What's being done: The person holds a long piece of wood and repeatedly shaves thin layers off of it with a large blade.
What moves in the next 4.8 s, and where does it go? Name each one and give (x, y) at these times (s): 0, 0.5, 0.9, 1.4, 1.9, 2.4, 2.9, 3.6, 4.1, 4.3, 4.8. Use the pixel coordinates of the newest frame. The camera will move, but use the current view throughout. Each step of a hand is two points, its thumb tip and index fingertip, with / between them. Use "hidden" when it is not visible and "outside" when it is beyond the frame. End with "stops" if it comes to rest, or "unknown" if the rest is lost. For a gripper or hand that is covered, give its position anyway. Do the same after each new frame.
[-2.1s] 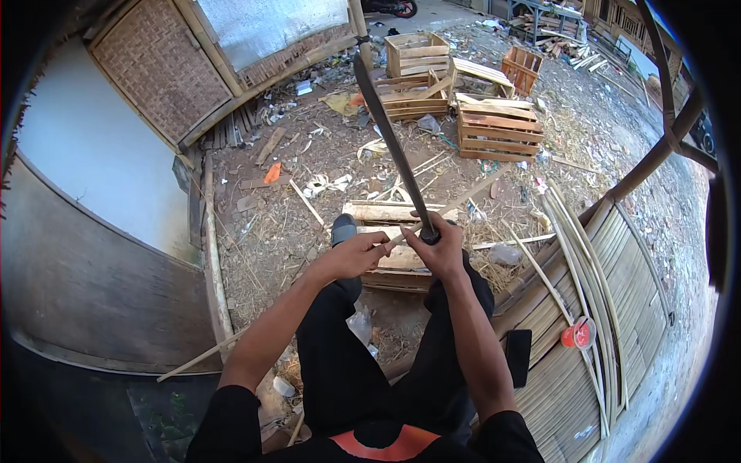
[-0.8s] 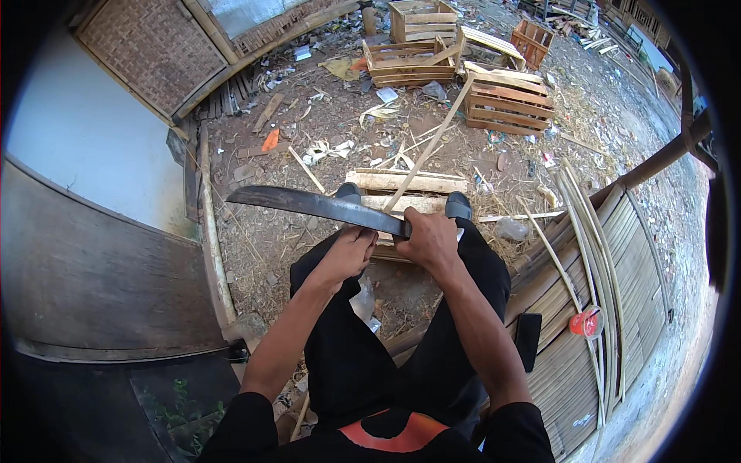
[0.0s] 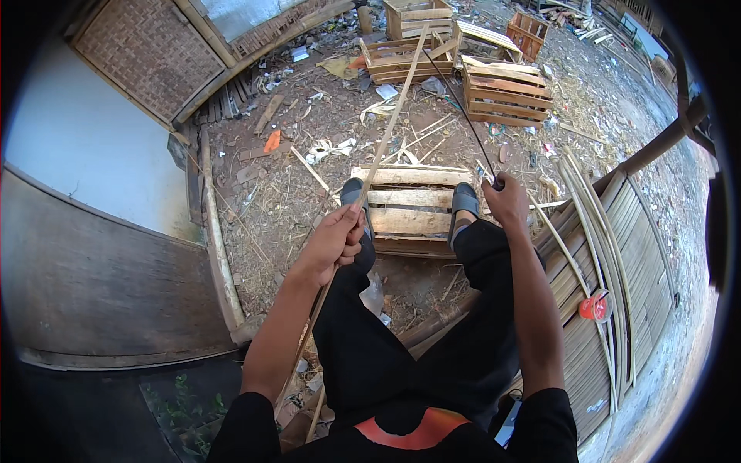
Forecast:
machete with a long dark blade: (472, 130) (379, 174) (369, 203) (425, 156) (376, 208) (428, 162) (444, 141) (426, 155) (473, 125) (411, 169) (443, 141)
long thin bamboo strip: (353, 215) (381, 207) (382, 211) (369, 223) (351, 226) (350, 239) (346, 237) (341, 236) (343, 226) (341, 232) (333, 238)
left hand: (356, 204)/(357, 225) (380, 198)/(379, 224) (378, 212)/(375, 226) (359, 234)/(354, 253) (336, 247)/(330, 259) (328, 259)/(321, 274) (326, 259)/(322, 274) (320, 262)/(317, 277) (324, 250)/(321, 272) (324, 253)/(321, 272) (313, 264)/(311, 278)
right hand: (489, 183)/(496, 184) (433, 209)/(444, 202) (431, 218)/(438, 208) (466, 198)/(475, 195) (437, 219)/(442, 207) (470, 196)/(478, 193) (483, 176)/(489, 171) (471, 187)/(476, 179) (492, 174)/(502, 177) (466, 197)/(473, 187) (484, 184)/(491, 180)

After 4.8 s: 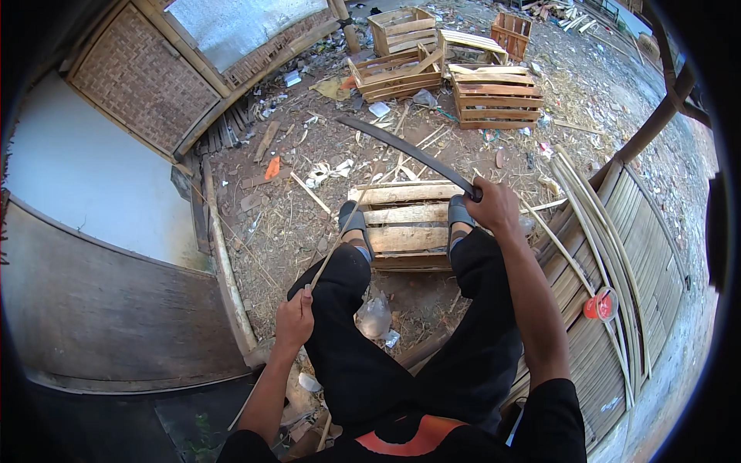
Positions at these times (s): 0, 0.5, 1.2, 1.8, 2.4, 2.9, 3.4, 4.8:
machete with a long dark blade: (424, 159) (415, 164) (406, 176) (466, 130) (319, 225) (327, 244) (348, 195) (360, 190)
long thin bamboo strip: (324, 264) (328, 265) (323, 269) (307, 249) (330, 242) (344, 253) (346, 240) (333, 254)
left hand: (307, 290)/(307, 303) (311, 293)/(308, 306) (309, 293)/(307, 305) (301, 245)/(315, 258) (330, 234)/(339, 251) (348, 240)/(347, 260) (344, 234)/(342, 255) (321, 270)/(316, 293)
right hand: (468, 198)/(476, 192) (460, 201)/(467, 196) (455, 205)/(462, 200) (473, 183)/(482, 187) (380, 233)/(390, 223) (371, 255)/(397, 231) (391, 210)/(419, 203) (404, 200)/(428, 195)

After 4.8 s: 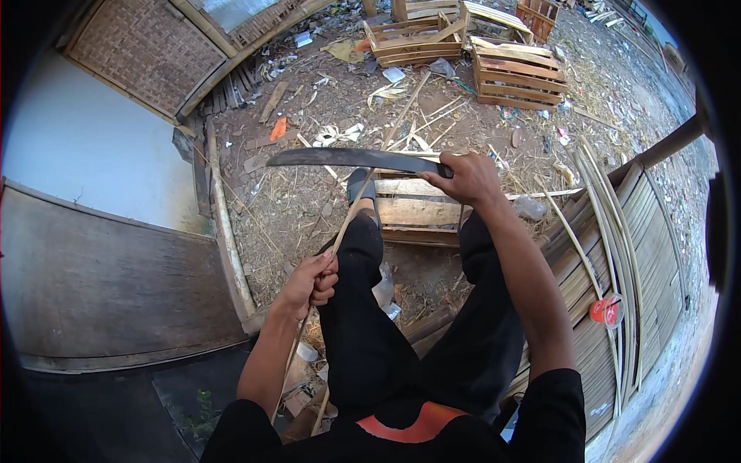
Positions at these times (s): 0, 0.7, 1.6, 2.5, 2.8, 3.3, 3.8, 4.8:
machete with a long dark blade: (376, 160) (416, 123) (451, 115) (352, 174) (325, 221) (331, 224) (358, 199) (376, 168)
left hand: (328, 248)/(322, 274) (324, 255)/(319, 280) (319, 258)/(315, 280) (337, 236)/(346, 251) (345, 230)/(352, 242) (353, 234)/(350, 230) (350, 242)/(347, 249) (352, 253)/(349, 256)
right hand: (425, 175)/(451, 172) (451, 152)/(472, 162) (470, 145)/(487, 158) (407, 196)/(424, 200) (375, 236)/(394, 217) (381, 238)/(405, 222) (406, 215)/(432, 209) (423, 188)/(447, 188)

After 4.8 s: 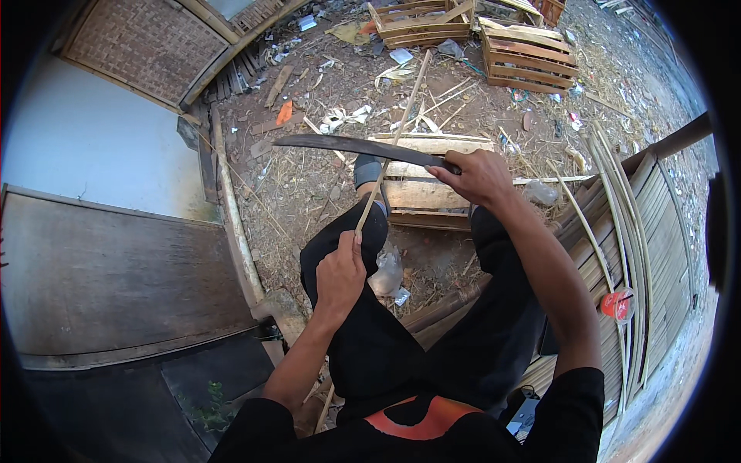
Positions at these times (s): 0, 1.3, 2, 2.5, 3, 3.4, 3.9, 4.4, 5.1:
machete with a long dark blade: (383, 150) (485, 83) (452, 93) (432, 88) (457, 74) (466, 79) (491, 97) (378, 111) (374, 137)
long thin bamboo strip: (362, 220) (352, 206) (346, 145) (354, 130) (368, 130) (394, 141) (391, 148) (369, 138) (375, 158)
left hand: (358, 239)/(355, 243) (349, 214)/(349, 222) (354, 139)/(348, 142) (366, 122)/(359, 122) (379, 129)/(371, 113) (402, 143)/(398, 128) (403, 150)/(402, 139) (377, 139)/(378, 137) (384, 154)/(386, 154)
right hand: (432, 171)/(458, 172) (484, 116)/(483, 140) (449, 131)/(457, 139) (431, 133)/(441, 140) (440, 126)/(448, 135) (436, 119)/(440, 124) (464, 111)/(465, 122) (433, 158)/(438, 147) (441, 163)/(438, 152)

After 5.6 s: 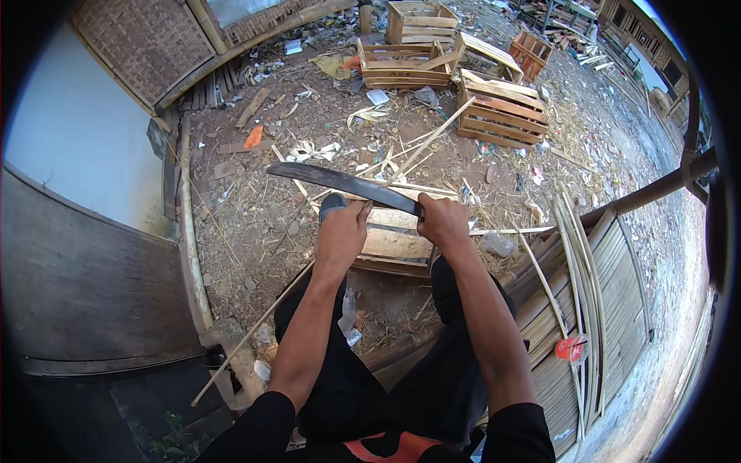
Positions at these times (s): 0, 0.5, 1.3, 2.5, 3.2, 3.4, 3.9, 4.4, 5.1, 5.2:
machete with a long dark blade: (362, 189) (360, 196) (428, 150) (427, 175) (501, 150) (497, 136) (424, 122) (442, 123) (386, 137) (364, 160)
long thin bamboo strip: (358, 213) (356, 214) (349, 202) (334, 221) (337, 211) (343, 196) (358, 190) (382, 198) (369, 191) (369, 190)
left hand: (367, 209)/(361, 213) (361, 216)/(356, 218) (356, 202)/(352, 202) (318, 236)/(317, 233) (343, 211)/(340, 210) (351, 195)/(346, 198) (368, 188)/(363, 190) (390, 203)/(388, 188) (377, 191)/(371, 192) (375, 190)/(370, 191)
right hand: (423, 219)/(424, 209) (423, 224)/(425, 212) (458, 207)/(462, 200) (478, 217)/(480, 207) (482, 193)/(486, 197) (476, 185)/(481, 189) (431, 186)/(444, 190) (416, 176)/(422, 184) (424, 184)/(435, 197) (406, 196)/(425, 200)

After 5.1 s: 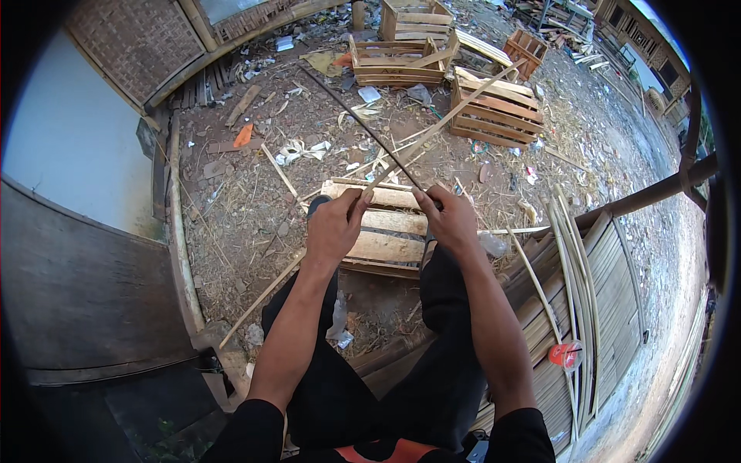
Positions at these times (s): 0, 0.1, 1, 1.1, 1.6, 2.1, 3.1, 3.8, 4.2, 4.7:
machete with a long dark blade: (377, 140) (354, 165) (337, 196) (356, 183) (416, 149) (429, 143) (418, 145) (410, 154) (385, 160) (455, 157)
long thin bamboo strip: (359, 198) (359, 197) (348, 217) (344, 214) (351, 223) (347, 217) (361, 210) (355, 212) (347, 209) (364, 231)
left hand: (367, 198)/(361, 199) (365, 197)/(360, 197) (356, 212)/(349, 211) (356, 212)/(350, 212) (358, 218)/(351, 219) (350, 215)/(342, 214) (368, 206)/(364, 204) (366, 206)/(362, 208) (358, 202)/(357, 207) (373, 233)/(366, 228)
right hand: (417, 191)/(429, 203) (398, 204)/(418, 207) (388, 220)/(416, 216) (393, 216)/(422, 214) (431, 194)/(454, 204) (446, 185)/(458, 199) (434, 180)/(426, 209) (431, 183)/(427, 212) (415, 190)/(416, 218) (430, 176)/(436, 185)

